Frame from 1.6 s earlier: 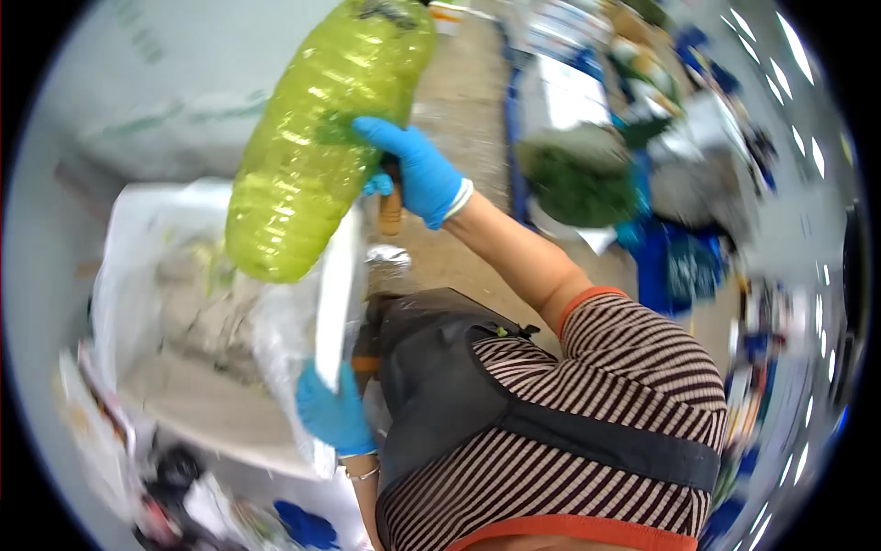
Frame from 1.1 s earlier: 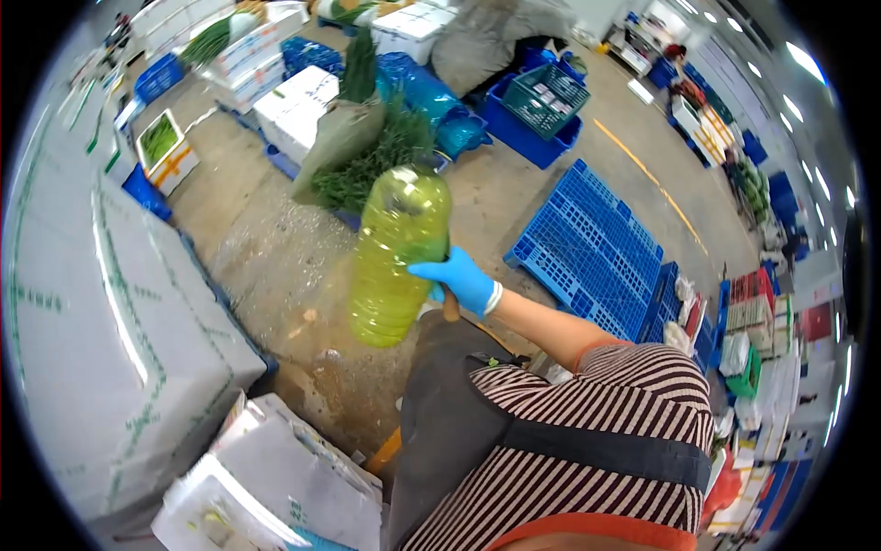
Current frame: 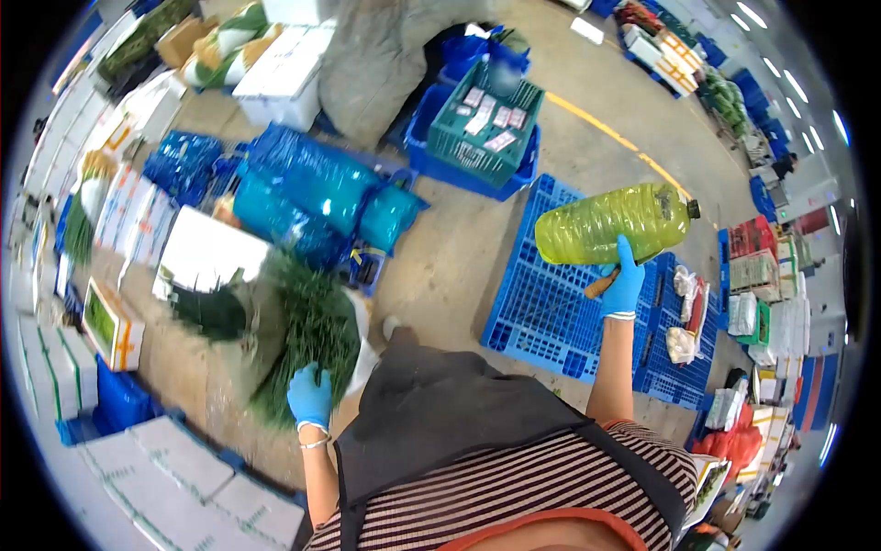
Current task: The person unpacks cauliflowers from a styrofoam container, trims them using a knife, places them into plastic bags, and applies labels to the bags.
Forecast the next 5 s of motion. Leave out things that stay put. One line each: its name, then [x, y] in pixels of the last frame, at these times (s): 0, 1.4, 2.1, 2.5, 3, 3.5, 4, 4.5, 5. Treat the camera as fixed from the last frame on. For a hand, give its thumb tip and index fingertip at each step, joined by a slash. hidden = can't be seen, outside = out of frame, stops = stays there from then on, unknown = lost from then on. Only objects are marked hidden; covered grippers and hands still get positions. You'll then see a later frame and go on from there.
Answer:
yellow-green plastic bottle: [613, 225] [510, 75] [510, 75] [510, 75] [510, 75] hidden hidden hidden hidden
curved knife with wooden handle: [602, 285] [535, 151] [410, 119] [334, 110] [352, 152] [381, 218] [390, 399] hidden hidden
green plastic crate with labels: [485, 124] [485, 110] [379, 108] [290, 146] [284, 162] stops
left hand: [323, 372]/[314, 366] [441, 122]/[440, 121] [358, 171]/[349, 167] [305, 193]/[295, 192] [314, 205]/[303, 215] [436, 301]/[429, 311] [512, 458]/[506, 465] outside outside
right hand: [622, 240]/[620, 235] [519, 136]/[521, 143] [437, 112]/[434, 112] [335, 118]/[333, 119] [390, 147]/[389, 147] [391, 221]/[384, 226] [401, 398]/[394, 397] [336, 510]/[330, 506] outside

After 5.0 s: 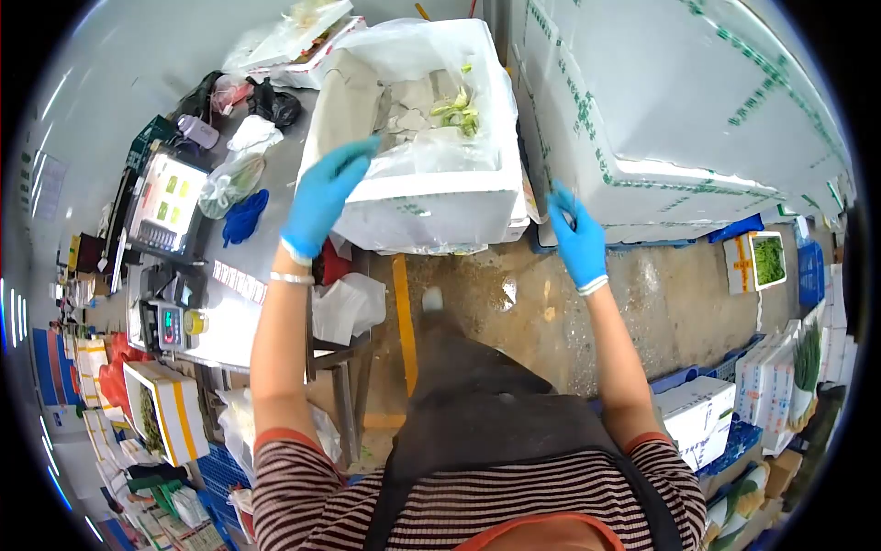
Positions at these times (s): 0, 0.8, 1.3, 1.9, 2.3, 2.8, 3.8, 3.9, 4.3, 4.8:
curved knife with wooden handle: hidden hidden hidden [497, 176] hidden hidden hidden hidden [458, 112] [458, 114]
large cauliflower in foam net: hidden [392, 110] [392, 110] [397, 112] [399, 107] [405, 99] [390, 100] [392, 100] [398, 101] [391, 55]
left hand: [365, 163]/[373, 145] [383, 127]/[378, 142] [390, 120]/[384, 133] [387, 104]/[386, 118] [403, 115]/[399, 123] [400, 124]/[403, 119] [411, 160]/[416, 148] [414, 143]/[420, 133] [388, 105]/[409, 116] [426, 64]/[428, 51]
right hand: [551, 207]/[561, 181] [504, 162]/[523, 143] [503, 161]/[520, 140] [504, 165]/[523, 146] [502, 160]/[521, 140] [501, 154]/[521, 136] [394, 125]/[405, 97] [410, 111]/[422, 106] [420, 86]/[438, 100] [449, 74]/[436, 77]

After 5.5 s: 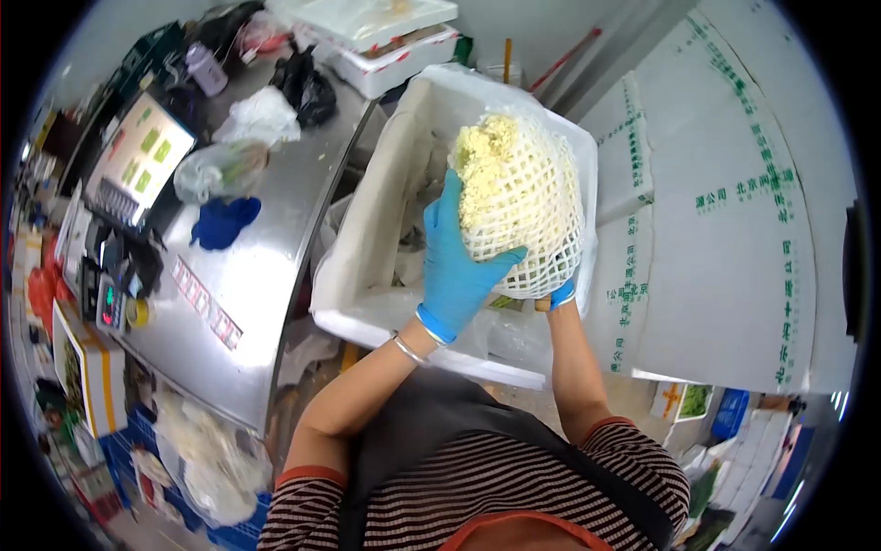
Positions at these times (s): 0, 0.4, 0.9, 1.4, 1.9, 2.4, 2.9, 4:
curved knife with wooden handle: [544, 303] [392, 372] [244, 420] [234, 389] [218, 375] [215, 386] [215, 388] hidden
large cauliflower in foam net: [520, 202] [400, 245] [212, 373] [219, 348] [206, 337] [203, 338] [202, 339] [245, 367]
small cauliflower in foam net: hidden hidden [199, 490] [199, 490] [199, 490] [207, 492] [194, 492] [143, 347]
clear plastic bag of cauliflowers: [211, 461] [211, 461] [211, 461] [194, 466] [189, 462] [161, 476] stops
left hand: [522, 253]/[458, 178] [360, 428]/[252, 374] [189, 433]/[174, 421] [167, 459]/[151, 452] [144, 481]/[135, 477] [205, 488]/[196, 474] [185, 488]/[181, 482] [138, 427]/[124, 414]
right hand: [555, 222]/[544, 203] [423, 259]/[404, 243] [213, 385]/[214, 381] [208, 362]/[210, 363] [197, 352]/[201, 353] [194, 362]/[196, 360] [194, 361]/[195, 362] [211, 389]/[214, 382]

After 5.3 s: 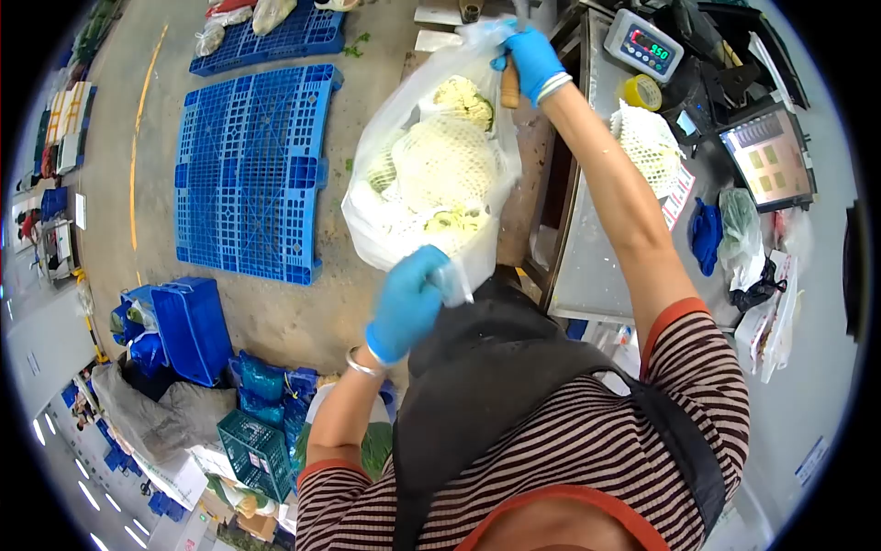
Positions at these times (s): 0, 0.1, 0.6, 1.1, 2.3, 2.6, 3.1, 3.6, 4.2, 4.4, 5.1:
curved knife with wooden handle: [511, 76] [542, 63] [551, 75] [540, 66] [610, 271] stops
large cauliflower in foam net: [440, 227] [442, 234] [466, 220] [469, 235] [482, 252] [462, 241] hidden hidden hidden hidden hidden
clear plastic bag of cauliflowers: [432, 165] [445, 166] [470, 153] [470, 172] [458, 184] [447, 188] [423, 178] [415, 178] [441, 178] [450, 175] [462, 175]
left hand: [429, 289]/[442, 278] [425, 323]/[439, 314] [422, 263]/[428, 256] [441, 276]/[444, 273] [479, 282]/[489, 288] [438, 277]/[445, 253] [474, 222]/[458, 161] [471, 165]/[449, 133] [463, 254]/[459, 248] [435, 204]/[439, 189] [477, 216]/[469, 209]
right hand: [499, 40]/[494, 42] [530, 16]/[520, 18] [537, 32]/[531, 29] [519, 67]/[517, 62] [542, 161]/[568, 94] [486, 125]/[487, 142] [526, 169]/[481, 159] [485, 192]/[480, 178] [478, 127]/[482, 126] [500, 141]/[496, 150] [502, 141]/[499, 140]

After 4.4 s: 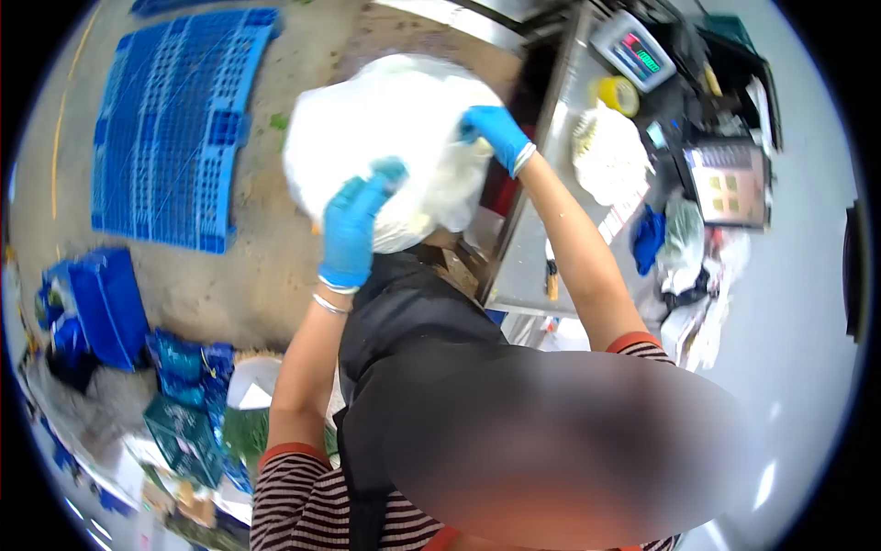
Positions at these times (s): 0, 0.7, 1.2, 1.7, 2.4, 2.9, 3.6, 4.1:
strip of red-bordered labels: [619, 215] [619, 215] [619, 215] [617, 228] [605, 235] [607, 241] [607, 257] [609, 257]
single red-bordered label: hidden hidden hidden hidden hidden hidden [598, 298] [630, 331]
left hand: [381, 192]/[387, 173] [425, 205]/[416, 196] [529, 243]/[532, 222] [602, 257]/[587, 261] [607, 274]/[597, 277] [596, 267]/[591, 276] [596, 277]/[592, 281] [609, 295]/[592, 294]
right hand: [461, 120]/[454, 129] [461, 118]/[457, 116] [569, 253]/[567, 237] [592, 273]/[604, 262] [610, 295]/[623, 282] [605, 298]/[611, 291] [598, 307]/[604, 301] [636, 334]/[640, 330]

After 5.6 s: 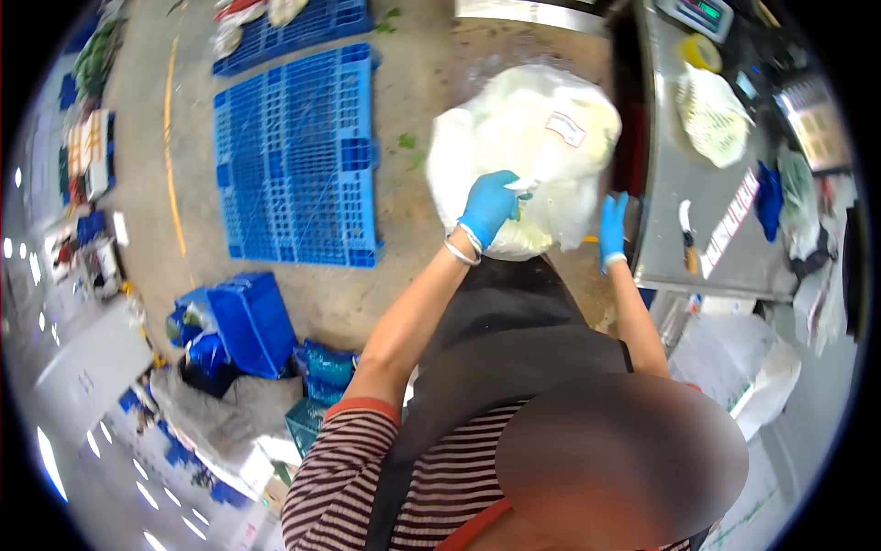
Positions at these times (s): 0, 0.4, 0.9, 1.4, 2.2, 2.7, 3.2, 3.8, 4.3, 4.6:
curved knife with wooden handle: [687, 237] [687, 237] [687, 237] [687, 237] [688, 234] [724, 298] [726, 453] [707, 459] stops
clear plastic bag of cauliflowers: [523, 160] [372, 206] [267, 220] [276, 219] [276, 219] [276, 219] hidden hidden hidden hidden
single red-bordered label: [566, 129] [344, 151] hidden hidden hidden hidden hidden hidden hidden hidden
left hand: [519, 189]/[526, 191] [299, 234]/[309, 230] [257, 228]/[263, 225] [325, 217]/[331, 209] [561, 349]/[569, 338] [699, 327]/[702, 323] [777, 359]/[774, 358] [770, 307]/[767, 303] stops
right hand: [603, 202]/[619, 195] [455, 216]/[467, 208] [397, 295]/[416, 286] [422, 323]/[433, 309] [692, 258]/[697, 251] [731, 312]/[731, 298] [728, 448]/[730, 444] [708, 456]/[709, 457] [704, 451]/[705, 453] [704, 449]/[704, 451]

